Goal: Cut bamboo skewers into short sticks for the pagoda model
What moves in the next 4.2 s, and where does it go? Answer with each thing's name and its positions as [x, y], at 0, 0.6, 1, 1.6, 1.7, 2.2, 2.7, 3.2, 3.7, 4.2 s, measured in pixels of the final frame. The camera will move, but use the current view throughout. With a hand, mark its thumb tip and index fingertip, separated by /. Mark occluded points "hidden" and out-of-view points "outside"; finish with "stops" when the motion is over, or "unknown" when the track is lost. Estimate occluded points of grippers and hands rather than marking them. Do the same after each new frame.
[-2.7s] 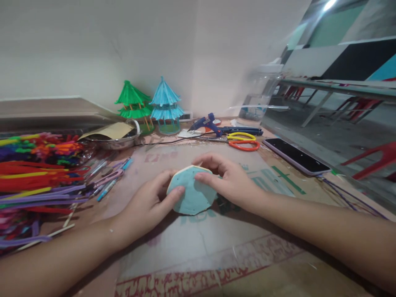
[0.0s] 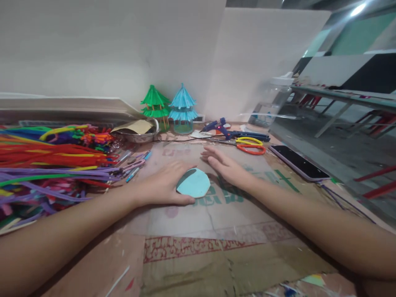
light blue octagonal base: [193, 183] [172, 159] [182, 167] [191, 174] [190, 173] [192, 181] [194, 185] [194, 182] [193, 184] [186, 190]
left hand: [192, 201]/[196, 167] [175, 170]/[169, 147] [183, 181]/[180, 149] [189, 199]/[193, 156] [188, 187]/[184, 150] [188, 175]/[181, 182] [189, 176]/[183, 184] [187, 171]/[182, 182] [188, 171]/[180, 184] [172, 160]/[181, 159]
right hand: [207, 156]/[200, 145] [174, 231]/[156, 206] [200, 151]/[205, 165] [194, 162]/[195, 166] [196, 160]/[197, 169] [194, 159]/[198, 168] [194, 159]/[200, 171] [198, 156]/[199, 167] [195, 158]/[194, 165] [201, 158]/[198, 151]

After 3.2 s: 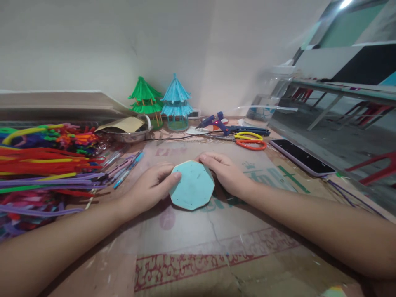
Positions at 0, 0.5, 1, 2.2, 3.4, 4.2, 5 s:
light blue octagonal base: [192, 185] [191, 186] [180, 194] stops
left hand: [183, 174]/[178, 187] [184, 175]/[177, 189] [166, 162]/[177, 160] [103, 154]/[105, 147] [73, 142]/[86, 141] [74, 143]/[86, 140] [76, 113]/[86, 117]
right hand: [195, 157]/[197, 168] [192, 159]/[191, 166] [198, 158]/[195, 150] [196, 167]/[190, 154] [121, 165]/[111, 171] [90, 153]/[93, 153] [106, 156]/[105, 151]

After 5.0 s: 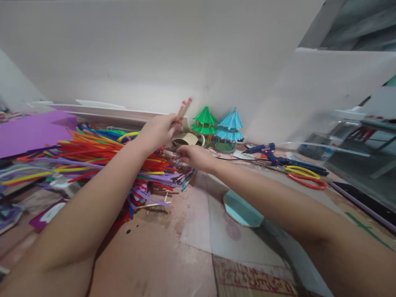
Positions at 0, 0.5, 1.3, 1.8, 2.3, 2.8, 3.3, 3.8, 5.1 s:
bunch of bamboo skewers: [181, 114] [191, 92] [196, 95] [196, 93] [285, 114] [324, 125] [328, 124] [291, 128] [305, 134]
left hand: [178, 125]/[178, 127] [186, 107]/[190, 110] [196, 105]/[191, 120] [195, 109]/[191, 119] [307, 128]/[270, 144] [338, 144]/[292, 161] [346, 141]/[289, 159] [302, 141]/[269, 156] [316, 148]/[276, 165]
right hand: [179, 158]/[176, 154] [179, 152]/[176, 152] [189, 153]/[188, 154] [189, 151]/[188, 156] [332, 107]/[315, 123] [367, 116]/[322, 142] [389, 105]/[323, 130] unknown

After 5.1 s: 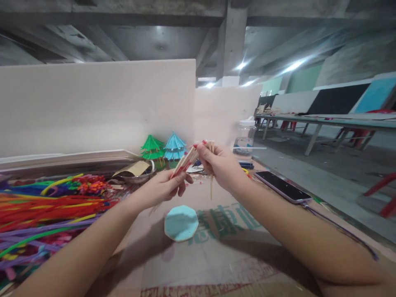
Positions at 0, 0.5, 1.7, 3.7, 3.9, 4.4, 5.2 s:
bunch of bamboo skewers: [186, 162] [191, 157] [248, 132] [249, 137] [226, 152] [247, 136] [229, 152]
clear red-printed wrapper: hidden hidden hidden [161, 161] [174, 166] [165, 176] [201, 151]
left hand: [192, 171]/[190, 185] [187, 171]/[181, 183] [163, 177]/[158, 183] [172, 162]/[172, 173] [185, 176]/[179, 187] [172, 183]/[166, 181] [183, 169]/[182, 181]
right hand: [197, 140]/[199, 155] [199, 144]/[197, 153] [239, 109]/[229, 120] [265, 95]/[249, 116] [228, 111]/[219, 130] [246, 101]/[241, 118] [220, 117]/[216, 131]

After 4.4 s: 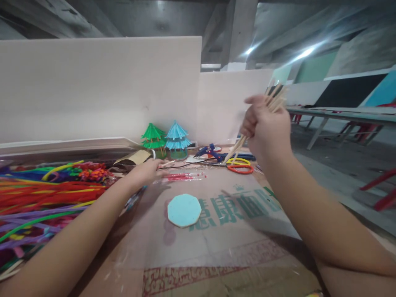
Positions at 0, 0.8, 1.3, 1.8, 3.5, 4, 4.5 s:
bunch of bamboo skewers: [255, 124] [234, 140] [208, 166] [269, 118] hidden [226, 167] [369, 262]
clear red-printed wrapper: [166, 165] [204, 139] [191, 152] hidden [187, 152] [200, 168] hidden
left hand: [172, 172]/[167, 170] [185, 157]/[183, 170] [188, 160]/[184, 174] [158, 156]/[161, 161] [176, 164]/[170, 175] [196, 188]/[194, 196] [174, 165]/[172, 168]
right hand: [258, 83]/[249, 103] [228, 101]/[221, 118] [195, 138]/[193, 150] [296, 72]/[271, 100] unknown

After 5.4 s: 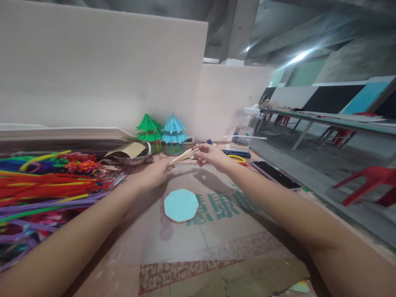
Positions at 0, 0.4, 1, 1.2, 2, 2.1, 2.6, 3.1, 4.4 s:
bunch of bamboo skewers: [183, 158] [179, 169] stops
single bamboo skewer: hidden [180, 177] [176, 180] [176, 179] [177, 189] stops
dark blue cutter: [236, 153] [233, 153] [229, 151] [230, 150] [217, 105] [214, 103] [222, 134] [230, 132] [193, 135]
left hand: [174, 168]/[177, 168] [169, 174]/[169, 170] [160, 178]/[160, 179] [161, 178]/[161, 179] [197, 164]/[195, 166] [201, 168]/[198, 168] [197, 166]/[199, 163] [209, 185]/[203, 191] [193, 165]/[193, 151]

